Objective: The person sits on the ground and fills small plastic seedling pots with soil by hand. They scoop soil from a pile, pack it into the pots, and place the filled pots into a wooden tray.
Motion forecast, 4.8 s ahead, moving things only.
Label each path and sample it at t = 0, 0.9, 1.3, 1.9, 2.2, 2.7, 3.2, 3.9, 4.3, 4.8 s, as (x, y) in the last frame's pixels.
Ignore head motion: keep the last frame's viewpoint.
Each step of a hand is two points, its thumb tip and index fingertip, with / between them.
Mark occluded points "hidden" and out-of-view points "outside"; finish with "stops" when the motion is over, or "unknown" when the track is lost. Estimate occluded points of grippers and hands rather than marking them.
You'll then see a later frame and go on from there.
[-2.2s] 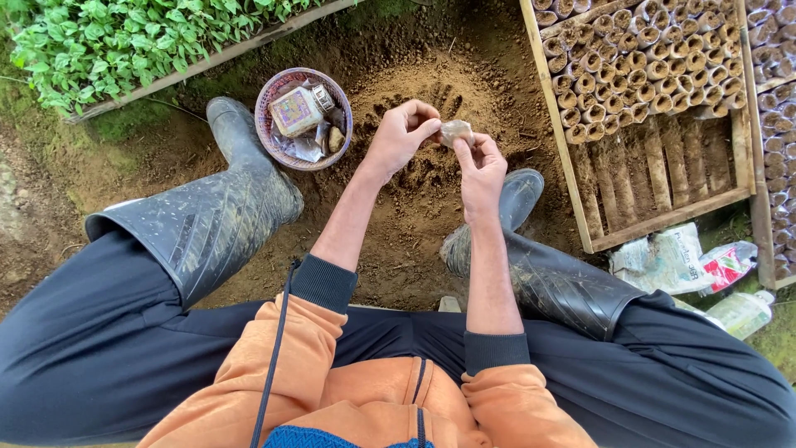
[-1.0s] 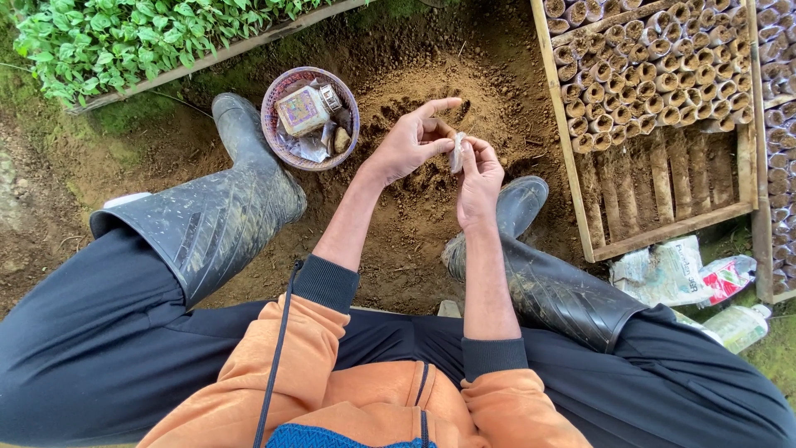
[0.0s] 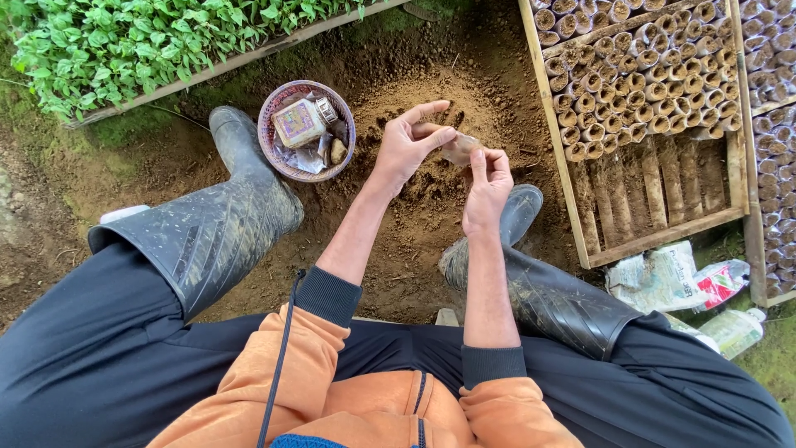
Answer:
small clear plastic seedling pot: (461, 148) (414, 119) (412, 145) (411, 170) (397, 170) (393, 168) (405, 169) (382, 163) (399, 165) (404, 167)
left hand: (456, 133)/(449, 102) (385, 93)/(393, 67) (401, 133)/(390, 115) (431, 208)/(420, 197) (424, 201)/(415, 192) (412, 203)/(402, 196) (418, 198)/(412, 188) (403, 196)/(390, 190) (418, 194)/(407, 186) (418, 195)/(412, 182)
right hand: (476, 151)/(474, 155) (415, 159)/(424, 148) (370, 182)/(368, 154) (420, 167)/(424, 149) (420, 182)/(410, 152) (419, 173)/(410, 164) (413, 174)/(405, 141) (407, 188)/(396, 158) (417, 174)/(409, 157) (427, 184)/(405, 148)

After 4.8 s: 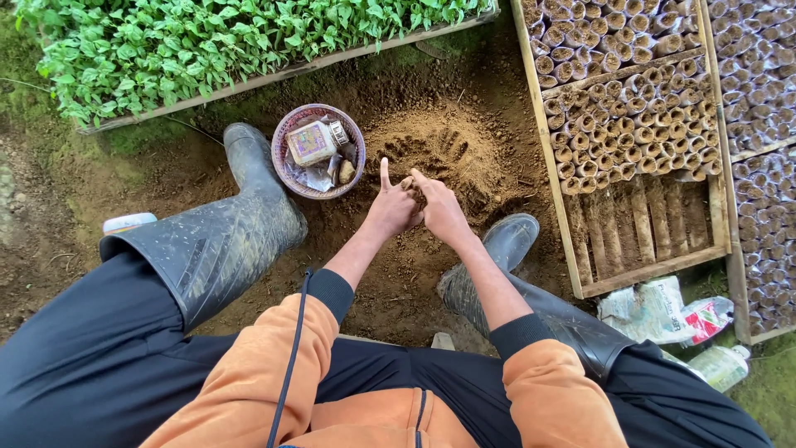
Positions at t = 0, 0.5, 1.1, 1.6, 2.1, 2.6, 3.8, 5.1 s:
small clear plastic seedling pot: (409, 188) (394, 183) (406, 185) (397, 188) (393, 196) (406, 189) (402, 187) (393, 173)
left hand: (422, 215)/(416, 203) (410, 216)/(401, 210) (420, 219)/(417, 203) (416, 223)/(405, 213) (412, 231)/(403, 216) (426, 222)/(420, 200) (415, 222)/(409, 207) (383, 155)/(398, 170)
right hand: (431, 206)/(412, 170) (415, 210)/(409, 178) (419, 202)/(407, 173) (417, 220)/(424, 174) (422, 185)/(418, 179) (427, 212)/(405, 178) (417, 204)/(414, 182) (418, 179)/(421, 166)

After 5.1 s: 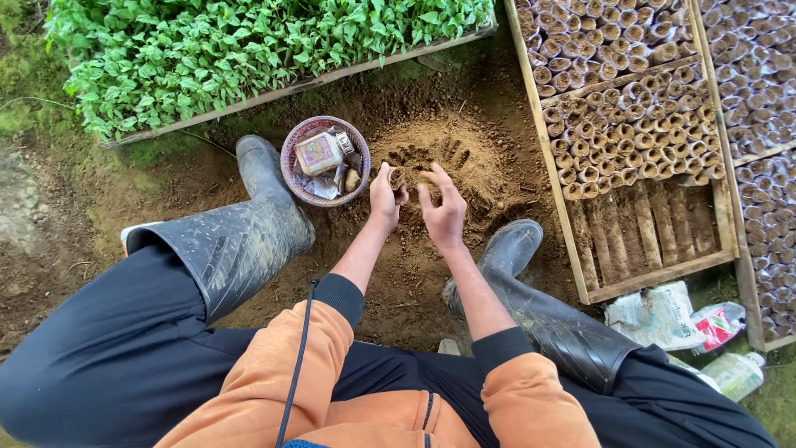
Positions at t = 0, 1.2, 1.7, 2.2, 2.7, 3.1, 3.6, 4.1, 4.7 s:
small clear plastic seedling pot: (397, 179) (387, 188) (407, 189) (422, 184) (422, 177) (424, 173) (419, 172) (415, 175) (415, 179)
left hand: (387, 162)/(402, 176) (382, 170)/(395, 178) (400, 172)/(418, 183) (422, 169)/(434, 177) (423, 163)/(433, 172) (421, 159)/(430, 169) (413, 157)/(427, 167) stops
right hand: (421, 183)/(424, 171) (412, 209)/(407, 186) (417, 189)/(417, 174) (416, 198)/(420, 171) (413, 196)/(422, 169) (412, 192)/(417, 167) (408, 194)/(414, 169) (401, 200)/(406, 174) (403, 195)/(410, 169)

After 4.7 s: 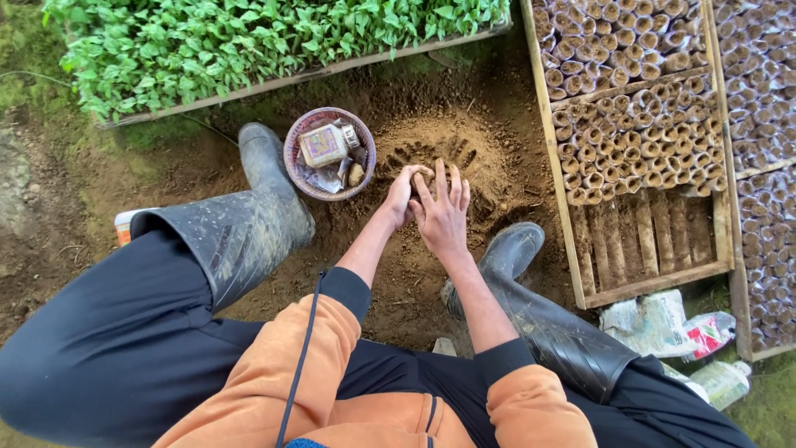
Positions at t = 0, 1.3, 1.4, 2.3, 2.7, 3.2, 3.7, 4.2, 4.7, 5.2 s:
small clear plastic seedling pot: (420, 182) (428, 185) (429, 183) (439, 180) (435, 180) (431, 185) (429, 187) (428, 183) stops
left hand: (420, 165)/(433, 171) (426, 168)/(435, 180) (427, 172)/(437, 181) (438, 162)/(451, 169) (430, 166)/(444, 175) (433, 174)/(436, 187) (436, 174)/(431, 190) (437, 169)/(428, 186) (435, 168)/(434, 180) (433, 168)/(432, 177)
right hand: (409, 200)/(417, 173) (422, 201)/(433, 173) (422, 197)/(438, 166) (437, 194)/(438, 174) (448, 187)/(446, 173) (441, 192)/(443, 184) (433, 198)/(437, 193) (428, 197)/(435, 192) (435, 195)/(435, 190) (422, 201)/(424, 177)

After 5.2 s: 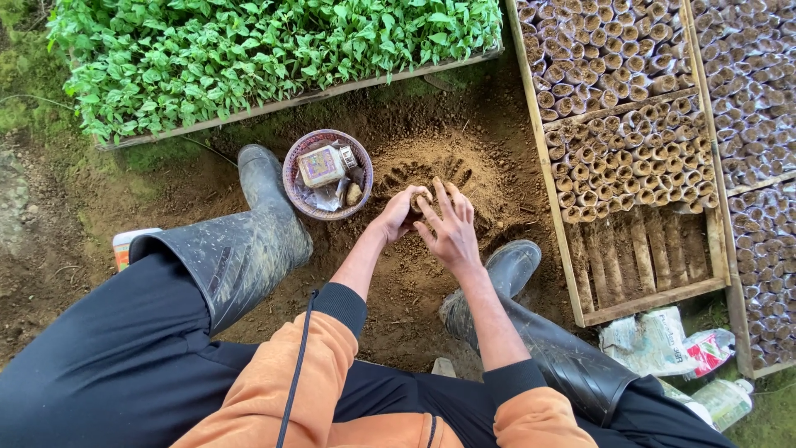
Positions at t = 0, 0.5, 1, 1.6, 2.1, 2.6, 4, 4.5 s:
small clear plastic seedling pot: (419, 199) (407, 196) (401, 199) (425, 201) stops
left hand: (427, 189)/(427, 197) (408, 183)/(416, 194) (401, 183)/(410, 194) (425, 188)/(435, 197) (419, 190)/(430, 195) (420, 188)/(431, 196) (420, 185)/(431, 190) (424, 185)/(433, 189)
right hand: (416, 221)/(418, 198) (429, 206)/(431, 184) (431, 214)/(426, 209) (417, 220)/(429, 192) (415, 223)/(422, 196) (416, 221)/(417, 196) (418, 218)/(423, 194) (415, 216)/(428, 188)

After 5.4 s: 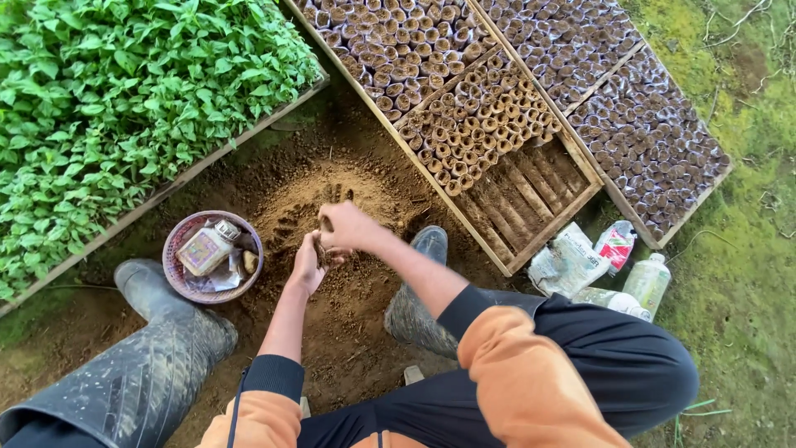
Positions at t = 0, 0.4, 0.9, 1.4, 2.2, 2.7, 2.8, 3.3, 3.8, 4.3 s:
small clear plastic seedling pot: (327, 236) (541, 80) (544, 154) (534, 144) hidden hidden hidden hidden hidden hidden
left hand: (319, 232)/(336, 233) (366, 282)/(360, 248) (366, 290)/(345, 265) (365, 292)/(344, 268) (367, 283)/(347, 256) (283, 230)/(319, 231) (275, 245)/(309, 243) (298, 298)/(278, 284) (302, 291)/(284, 286) (308, 293)/(281, 284)
right hand: (329, 242)/(325, 232) (533, 95)/(529, 84) (536, 156)/(539, 147) (526, 146)/(538, 138) (469, 206)/(464, 188) (328, 256)/(309, 251) (343, 286)/(306, 270) (232, 282)/(218, 283) (244, 276)/(224, 275) (247, 269)/(238, 254)

